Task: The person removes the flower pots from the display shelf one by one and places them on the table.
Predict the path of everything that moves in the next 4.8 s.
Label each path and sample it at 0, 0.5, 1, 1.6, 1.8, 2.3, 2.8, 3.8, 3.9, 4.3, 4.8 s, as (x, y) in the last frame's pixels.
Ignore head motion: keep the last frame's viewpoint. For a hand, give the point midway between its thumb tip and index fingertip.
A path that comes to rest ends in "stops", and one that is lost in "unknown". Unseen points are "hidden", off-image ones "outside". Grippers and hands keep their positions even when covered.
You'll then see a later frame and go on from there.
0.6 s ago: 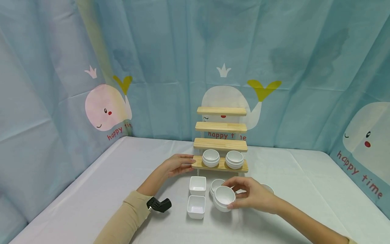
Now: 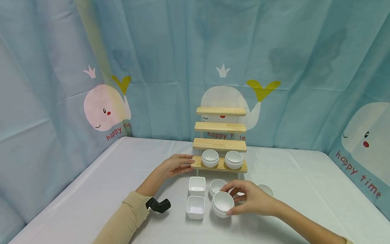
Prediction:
right hand: (221, 205) (219, 209) (218, 210) (218, 212) (218, 212) (219, 210) (221, 206) (225, 191) (225, 190) (224, 182) (222, 173)

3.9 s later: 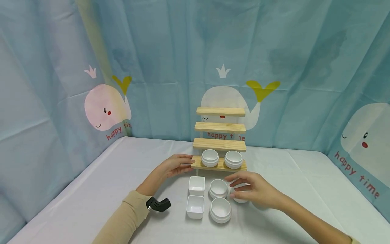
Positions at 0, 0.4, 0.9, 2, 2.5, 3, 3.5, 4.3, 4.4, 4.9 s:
right hand: (225, 190) (224, 182) (222, 172) (216, 154) (210, 149) (207, 150) (205, 155) (202, 158) stops

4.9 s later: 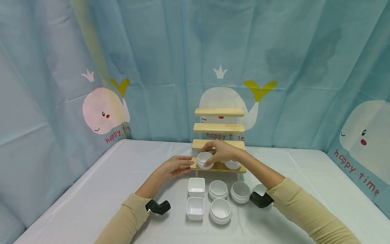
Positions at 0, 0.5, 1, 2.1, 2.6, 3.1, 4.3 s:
round white flower pot: (205, 161) (205, 159) (206, 159) (211, 164) (217, 168) (223, 171) (239, 181)
right hand: (199, 159) (199, 158) (199, 159) (206, 164) (211, 168) (217, 171) (235, 180)

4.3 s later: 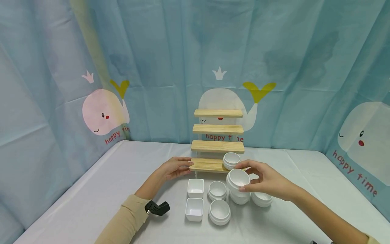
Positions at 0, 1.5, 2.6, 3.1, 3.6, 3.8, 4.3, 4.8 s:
round white flower pot: (238, 182) (249, 200) (246, 212) (246, 214) stops
right hand: (234, 181) (245, 200) (244, 214) (243, 216) (242, 216) (242, 216) (243, 214) (245, 209)

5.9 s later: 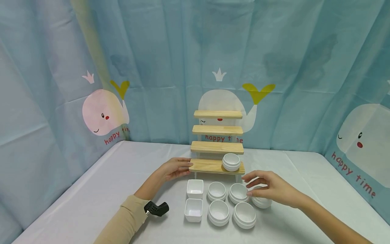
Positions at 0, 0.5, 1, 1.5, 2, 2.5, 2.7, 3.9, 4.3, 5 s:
round white flower pot: (231, 162) (231, 162) (231, 162) (231, 162) (231, 162) (231, 162) (231, 162) (237, 167) (241, 171) (249, 180)
right hand: (242, 189) (241, 179) (239, 169) (236, 162) (231, 160) (228, 162) (228, 162) (234, 166) (238, 170) (247, 179)

